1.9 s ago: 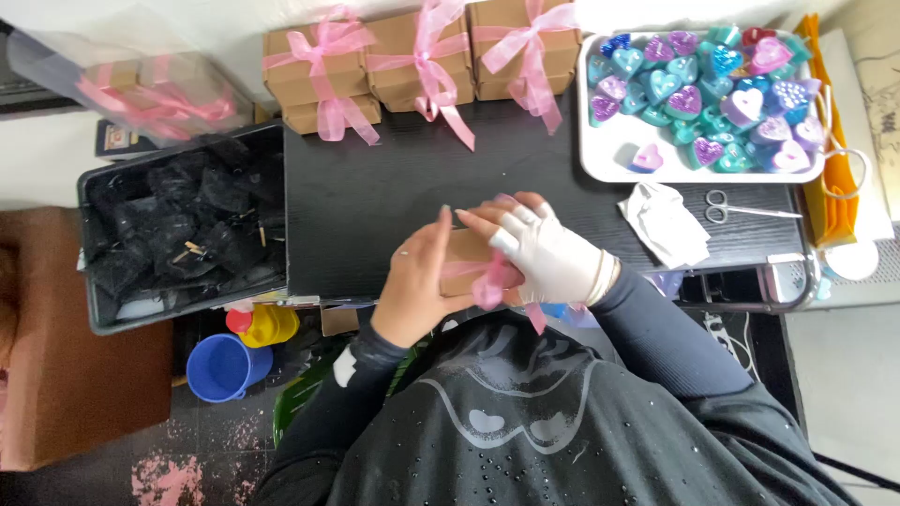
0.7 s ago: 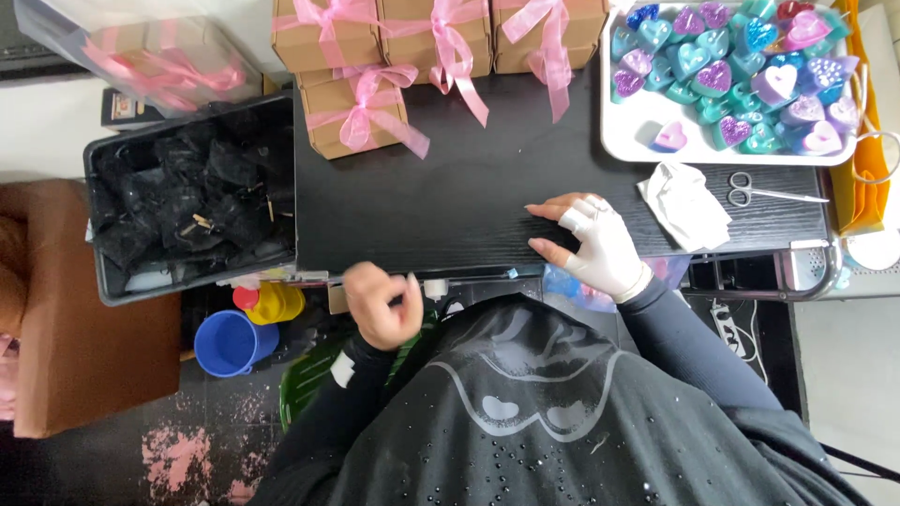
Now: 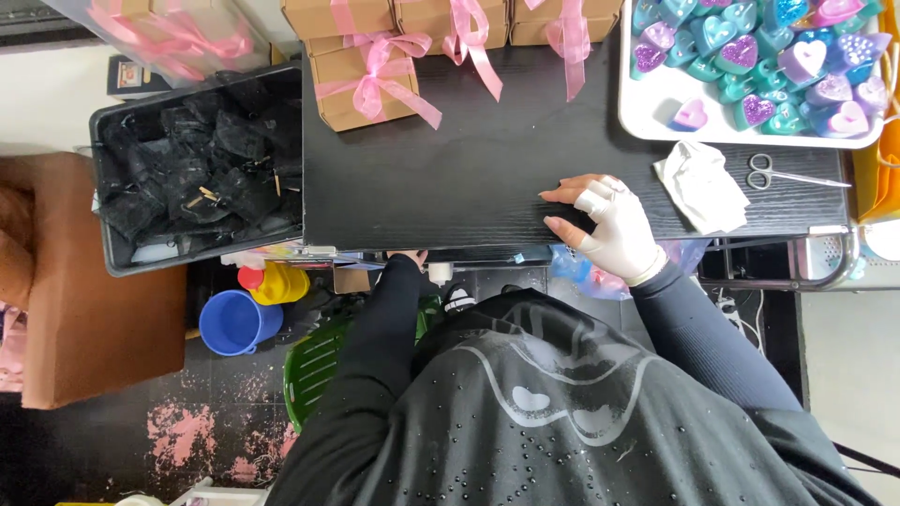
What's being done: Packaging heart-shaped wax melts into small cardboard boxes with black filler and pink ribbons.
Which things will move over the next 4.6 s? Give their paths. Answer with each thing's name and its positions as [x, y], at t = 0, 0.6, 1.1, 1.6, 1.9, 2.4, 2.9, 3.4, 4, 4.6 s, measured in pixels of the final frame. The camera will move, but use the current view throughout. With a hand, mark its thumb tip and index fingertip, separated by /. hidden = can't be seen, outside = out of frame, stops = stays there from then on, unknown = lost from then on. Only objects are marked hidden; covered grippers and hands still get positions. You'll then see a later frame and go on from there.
open cardboard box with hinged lid: hidden [421, 262] [427, 264] [398, 300] [410, 309] [543, 201] [566, 174] [585, 172] [582, 161] [610, 165]
left hand: [406, 220]/[405, 221] [389, 242]/[393, 245] [392, 262]/[400, 261] [383, 317]/[393, 314] [395, 375]/[405, 370] [526, 269]/[527, 207] [548, 246]/[513, 145] [548, 245]/[525, 148] [551, 233]/[522, 145] [617, 327]/[623, 317]
right hand: [551, 224]/[549, 197] [546, 220]/[548, 197] [534, 235]/[531, 221] [442, 307]/[402, 304] [451, 260]/[439, 254] [610, 167]/[609, 151] [667, 265]/[668, 265] [573, 265]/[573, 261] [604, 244]/[605, 239] [632, 266]/[676, 238]

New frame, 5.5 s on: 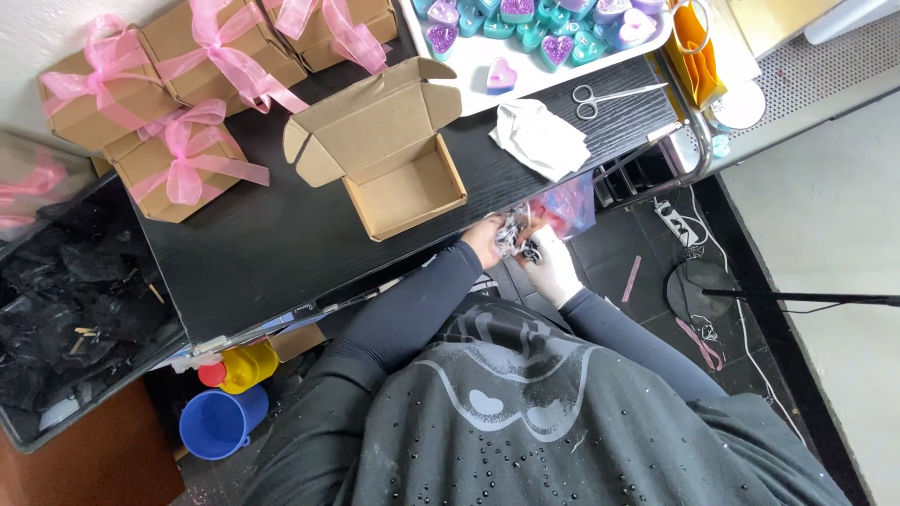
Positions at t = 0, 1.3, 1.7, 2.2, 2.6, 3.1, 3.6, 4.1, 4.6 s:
bunch of black and white shredded paper filler: [516, 238] [654, 257] [654, 243] [620, 244] [648, 229] [730, 228] [665, 254] [513, 287] [418, 251]
left hand: [509, 215]/[522, 211] [500, 210]/[500, 193] [512, 215]/[515, 201] [568, 277]/[570, 274] [546, 235]/[571, 260] [563, 242]/[556, 253] [532, 249]/[540, 246] [479, 223]/[540, 244] [412, 221]/[439, 211]
right hand: [513, 257]/[523, 242] [696, 253]/[695, 240] [699, 238]/[698, 240] [668, 231]/[661, 224] [701, 224]/[695, 200] [784, 236]/[782, 227] [707, 255]/[702, 241] [533, 300]/[512, 256] [412, 350]/[385, 322]

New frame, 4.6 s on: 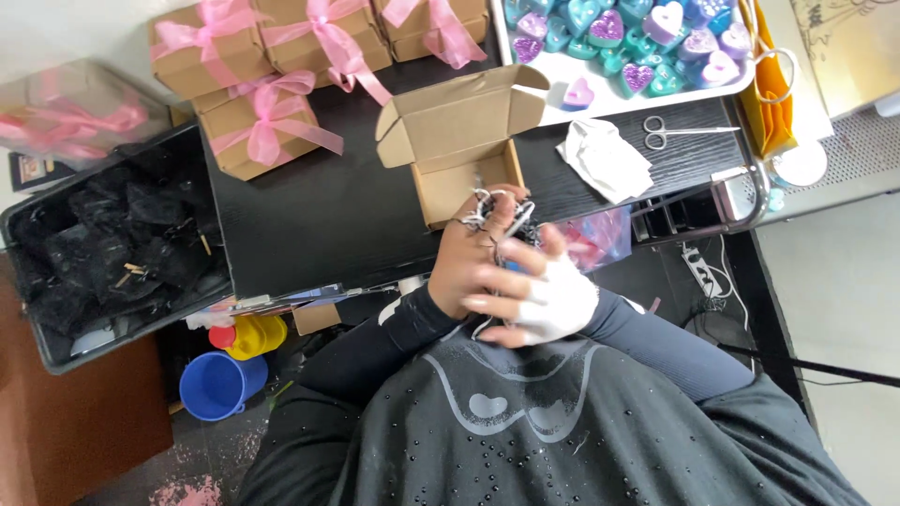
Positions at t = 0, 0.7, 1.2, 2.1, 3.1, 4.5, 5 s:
bunch of black and white shredded paper filler: [503, 232] [482, 228] [464, 218] [485, 238] [447, 183] [470, 183] [469, 191]
left hand: [503, 201]/[521, 199] [434, 193]/[501, 184] [395, 191]/[453, 138] [496, 239]/[514, 192] [425, 205]/[412, 203] [447, 208]/[453, 186] [472, 245]/[453, 216]
right hand: [480, 329]/[467, 294] [458, 314]/[438, 293] [468, 300]/[450, 262] [472, 296]/[459, 233] [493, 243]/[494, 217] [485, 242]/[499, 195] [495, 236]/[498, 207]

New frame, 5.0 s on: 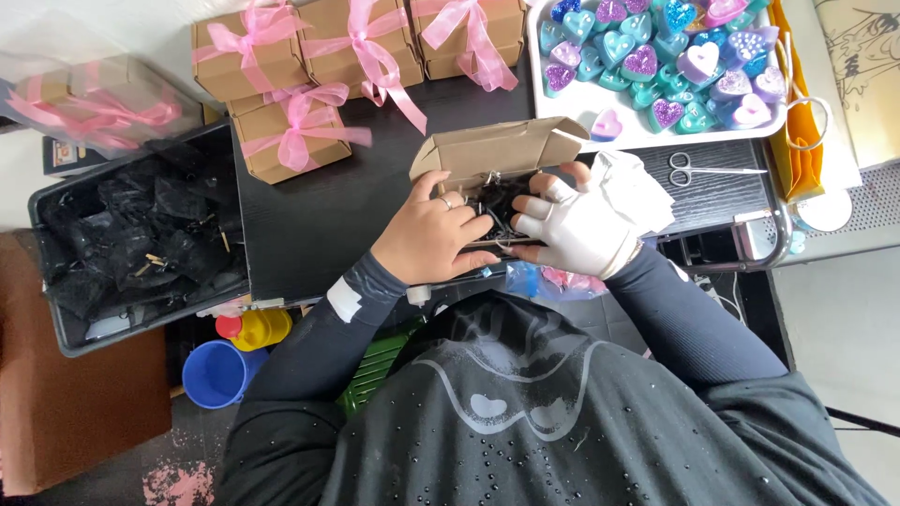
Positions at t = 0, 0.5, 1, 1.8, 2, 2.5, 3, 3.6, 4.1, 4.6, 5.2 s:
open cardboard box with hinged lid: [496, 186] [502, 185] [502, 182] [497, 178] [500, 180] [490, 179] [484, 188] [482, 195] stops
bunch of black and white shredded paper filler: [496, 207] [504, 209] [499, 208] [498, 205] [498, 204] [490, 200] [486, 201] [480, 206] [476, 204] [471, 211] [471, 221]
left hand: [496, 260]/[478, 230] [497, 256]/[497, 211] [506, 252]/[478, 222] [496, 251]/[471, 226] [489, 245]/[475, 221] [441, 242]/[441, 239] [482, 256]/[462, 242] [478, 262]/[464, 246] [459, 251]/[442, 241] [472, 250]/[449, 229] [476, 252]/[449, 227]
right hand: [518, 253]/[523, 224] [518, 262]/[520, 213] [516, 259]/[523, 228] [522, 255]/[533, 225] [525, 254]/[521, 216] [472, 249]/[473, 236] [485, 254]/[479, 229] [483, 254]/[479, 243] [475, 298]/[456, 210] [467, 286]/[456, 224] [480, 277]/[472, 207]

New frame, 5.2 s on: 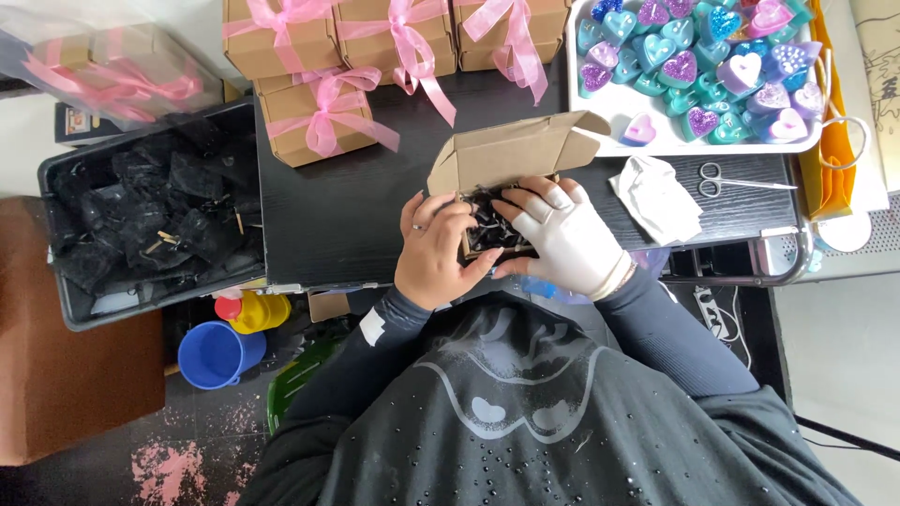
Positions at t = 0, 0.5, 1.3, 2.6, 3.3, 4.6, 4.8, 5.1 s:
bunch of black and white shredded paper filler: [495, 218] [498, 212] [490, 212] [499, 195] stops
left hand: [497, 249]/[471, 222] [503, 249]/[478, 214] [502, 251]/[467, 195] [491, 243]/[441, 205] [500, 248]/[466, 229] [483, 237]/[431, 195] [488, 241]/[458, 203] [499, 243]/[466, 221]
right hand: [500, 275]/[498, 203] [501, 278]/[499, 210] [483, 264]/[478, 203] [471, 294]/[473, 225] [468, 282]/[489, 230] [458, 285]/[468, 212] [463, 282]/[472, 214] [462, 282]/[481, 222]

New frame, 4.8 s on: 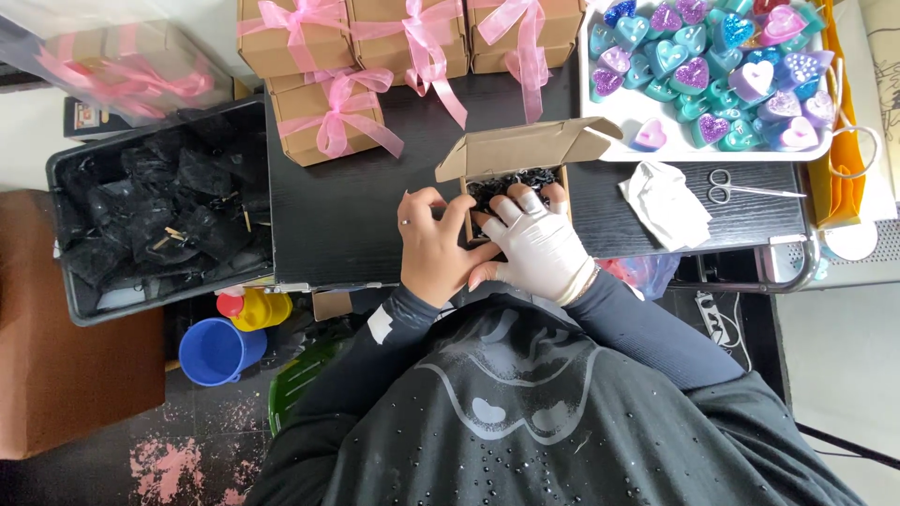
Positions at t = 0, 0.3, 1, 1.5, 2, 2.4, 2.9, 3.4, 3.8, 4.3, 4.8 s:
bunch of black and white shredded paper filler: [505, 197] [505, 197] [501, 198] [514, 206] [520, 218] [522, 216] [521, 217] [519, 218] [523, 208] stops
left hand: [496, 242]/[468, 203] [507, 245]/[475, 222] [502, 243]/[469, 180] [504, 251]/[510, 215] [510, 261]/[486, 239] [508, 259]/[514, 211] [504, 259]/[492, 214] [504, 259]/[496, 205] [507, 253]/[452, 157] [501, 250]/[443, 156] [500, 249]/[444, 154]
right hand: [471, 282]/[481, 215] [470, 282]/[491, 223] [480, 288]/[477, 212] [527, 264]/[524, 235] [526, 257]/[541, 231] [536, 257]/[548, 228] [539, 264]/[557, 230] [519, 276]/[549, 217] [640, 195]/[656, 200] [662, 94]/[711, 62] [663, 91]/[728, 71]

